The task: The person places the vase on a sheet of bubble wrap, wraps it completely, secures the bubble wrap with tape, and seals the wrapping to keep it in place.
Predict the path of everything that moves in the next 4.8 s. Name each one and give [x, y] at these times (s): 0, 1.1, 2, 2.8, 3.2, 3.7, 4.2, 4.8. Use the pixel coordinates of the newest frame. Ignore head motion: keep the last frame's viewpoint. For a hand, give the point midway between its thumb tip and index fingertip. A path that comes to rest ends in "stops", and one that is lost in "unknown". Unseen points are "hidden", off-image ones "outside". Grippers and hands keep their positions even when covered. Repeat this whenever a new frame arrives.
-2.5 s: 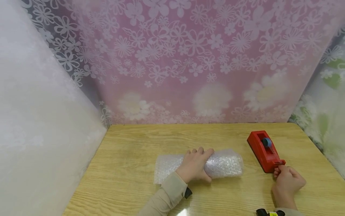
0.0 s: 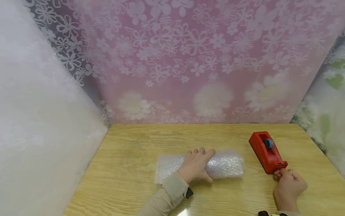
piece of clear tape: [282, 170] [214, 163] [208, 169] [210, 167] [209, 170] stops
right hand: [284, 169] [221, 167] [214, 171] [213, 172] [213, 177] [214, 174] stops

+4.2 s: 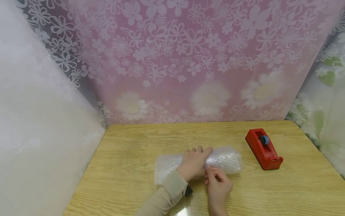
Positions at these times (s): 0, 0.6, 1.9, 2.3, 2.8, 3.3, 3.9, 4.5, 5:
left hand: [215, 162] [215, 163] [214, 165] [214, 165] [214, 166] [215, 166] [219, 166] [221, 163] [221, 158]
right hand: [210, 170] [213, 171] [212, 177] [215, 179] [231, 175] [223, 160] [218, 164] stops

